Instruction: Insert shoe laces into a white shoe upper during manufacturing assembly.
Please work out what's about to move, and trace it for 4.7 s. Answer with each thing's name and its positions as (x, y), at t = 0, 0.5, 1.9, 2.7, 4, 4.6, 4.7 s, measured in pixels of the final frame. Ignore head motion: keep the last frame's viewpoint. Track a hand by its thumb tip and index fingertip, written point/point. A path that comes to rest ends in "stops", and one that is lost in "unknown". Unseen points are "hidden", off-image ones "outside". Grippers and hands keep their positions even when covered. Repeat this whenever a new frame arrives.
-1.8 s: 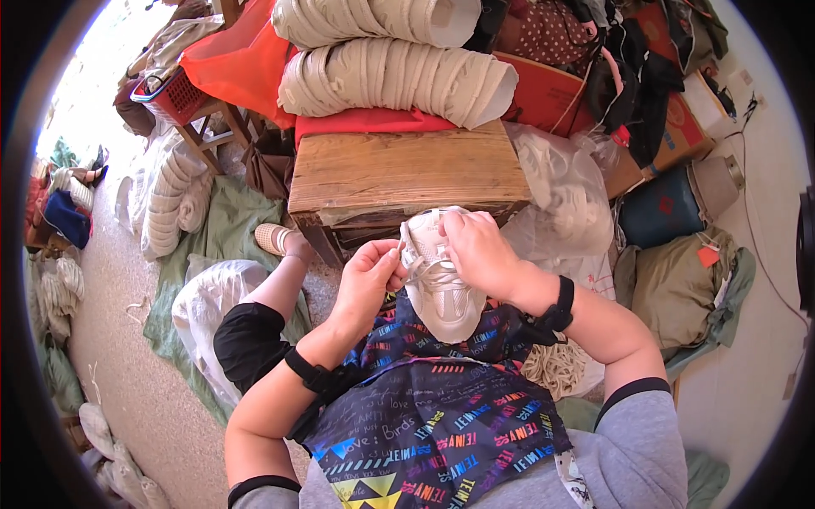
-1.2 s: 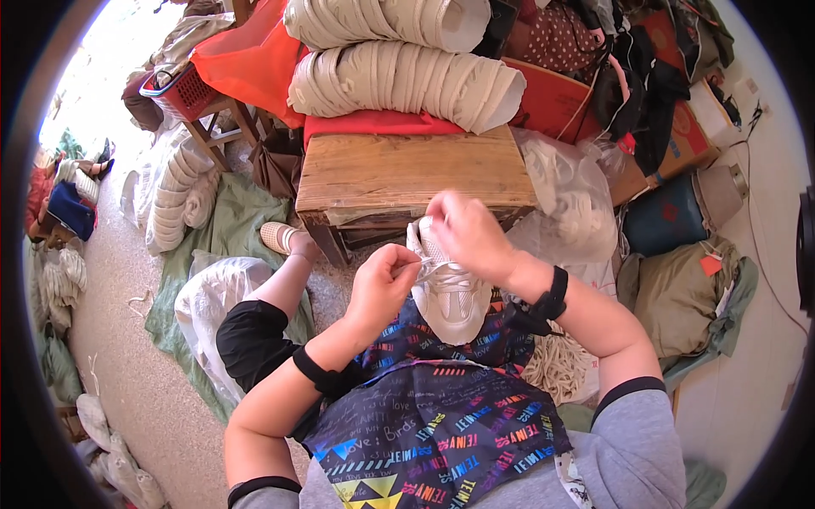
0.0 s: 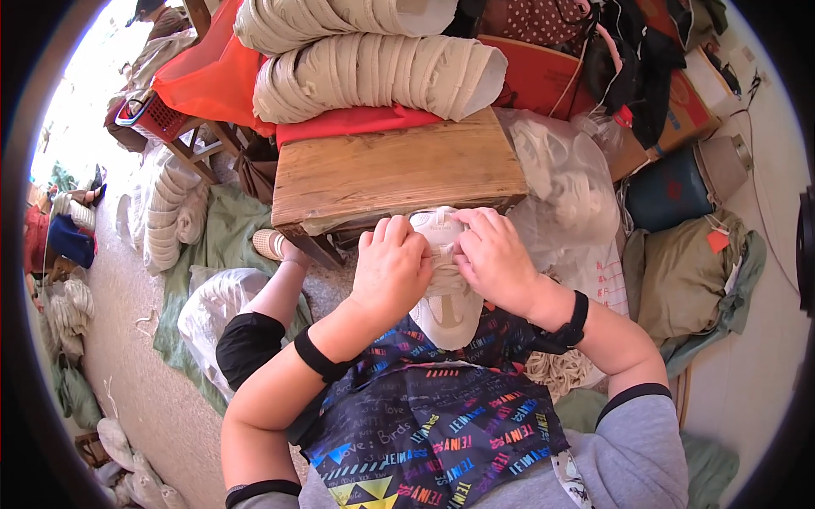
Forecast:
left hand: (425, 259)/(422, 255) (430, 253)/(428, 245) (411, 280)/(408, 275) (414, 270)/(411, 265) (423, 267)/(424, 258) (428, 261)/(414, 262) (428, 260)/(415, 261)
right hand: (464, 256)/(464, 246) (459, 257)/(462, 245) (461, 247)/(465, 234) (498, 244)/(508, 241) (459, 255)/(459, 243) (462, 269)/(467, 266) (468, 261)/(473, 263)

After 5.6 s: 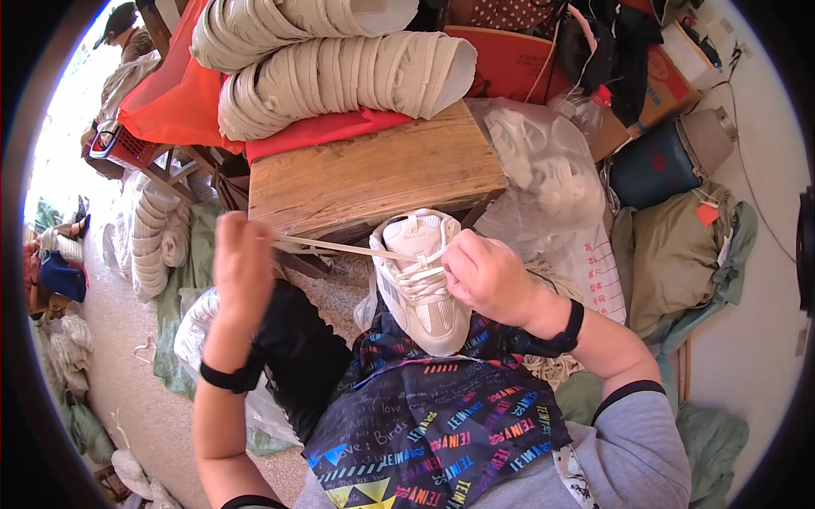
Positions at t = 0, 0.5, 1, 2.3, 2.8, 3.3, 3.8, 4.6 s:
left hand: (265, 240)/(264, 235) (296, 258)/(287, 245) (396, 278)/(386, 270) (168, 284)/(166, 272) (356, 243)/(362, 245) (393, 270)/(392, 276) (391, 270)/(386, 273) (393, 271)/(392, 259)
right hand: (454, 274)/(455, 266) (442, 258)/(439, 245) (448, 260)/(454, 252) (624, 223)/(623, 214) (470, 238)/(468, 238) (461, 256)/(462, 246) (460, 258)/(451, 243) (461, 259)/(461, 245)

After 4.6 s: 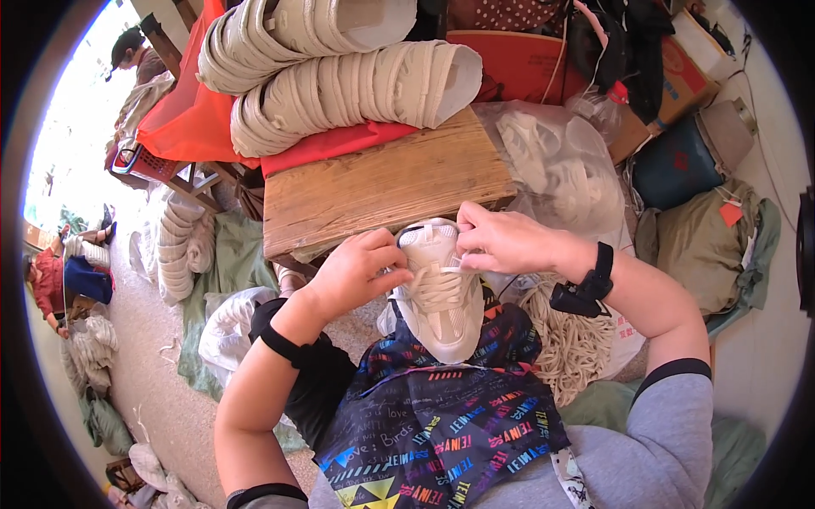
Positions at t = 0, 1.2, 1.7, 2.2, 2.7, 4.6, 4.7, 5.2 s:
left hand: (402, 280)/(401, 268) (284, 202)/(293, 213) (293, 228)/(308, 230) (395, 274)/(400, 285) (399, 279)/(397, 286) (366, 267)/(369, 258) (387, 287)/(389, 276) (383, 273)/(381, 273)
right hand: (470, 268)/(470, 254) (558, 89)/(542, 76) (523, 198)/(519, 186) (470, 256)/(475, 255) (468, 258)/(461, 240) (479, 200)/(473, 205) (478, 213)/(474, 218) (512, 181)/(507, 189)

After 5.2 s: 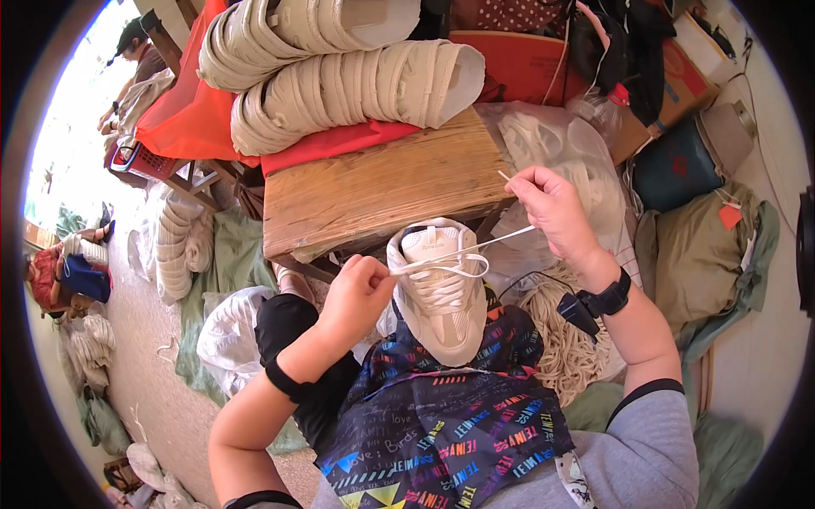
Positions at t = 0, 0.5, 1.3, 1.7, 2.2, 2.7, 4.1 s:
left hand: (384, 274)/(382, 273) (365, 258)/(369, 245) (384, 268)/(380, 252) (390, 267)/(386, 249) (395, 267)/(395, 251) (427, 228)/(422, 228) (391, 306)/(382, 304)
right hand: (514, 183)/(510, 190) (478, 248)/(482, 246) (476, 251)/(475, 248) (476, 254)/(464, 235) (470, 253)/(464, 243) (435, 222)/(443, 226) (485, 278)/(484, 274)

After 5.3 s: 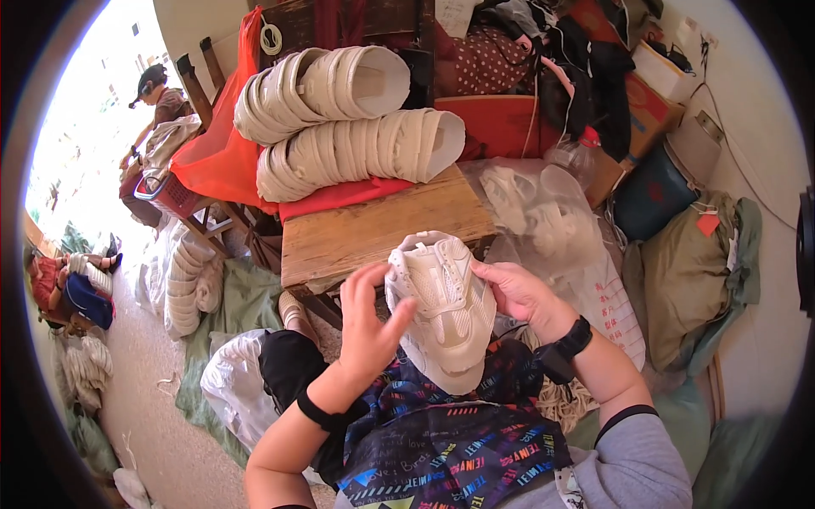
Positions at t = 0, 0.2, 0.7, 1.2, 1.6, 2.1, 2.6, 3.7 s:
white shoelace: hidden hidden hidden hidden hidden (542, 327) (549, 298) (441, 334)
left hand: (419, 313)/(393, 270) (424, 288)/(392, 252) (437, 290)/(414, 259) (414, 289)/(396, 260) (415, 293)/(394, 263) (416, 293)/(393, 264) (421, 301)/(392, 256) (443, 345)/(446, 351)
right hand: (473, 261)/(455, 270) (475, 274)/(461, 278) (441, 271)/(447, 247) (489, 324)/(484, 327) (559, 339)/(561, 335) (540, 326)/(541, 324) (551, 282)/(545, 285) (451, 330)/(439, 319)

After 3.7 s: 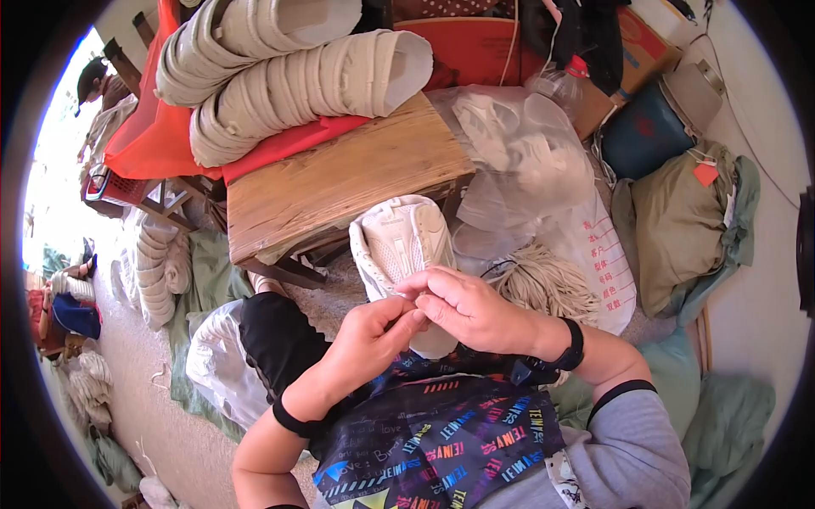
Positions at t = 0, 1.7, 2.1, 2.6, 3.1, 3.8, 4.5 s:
white shoelace: (414, 304) (410, 280) (411, 281) (411, 282) (406, 280) (404, 281) (416, 277)
left hand: (418, 317)/(422, 321) (403, 307)/(399, 284) (402, 312)/(392, 274) (401, 308)/(392, 271) (399, 304)/(390, 268) (394, 292)/(390, 264) (401, 281)/(401, 266)
right hand: (425, 300)/(410, 287) (416, 278)/(427, 272) (429, 278)/(436, 269) (430, 276)/(436, 269) (418, 272)/(426, 265) (418, 279)/(424, 272) (431, 279)/(436, 270)

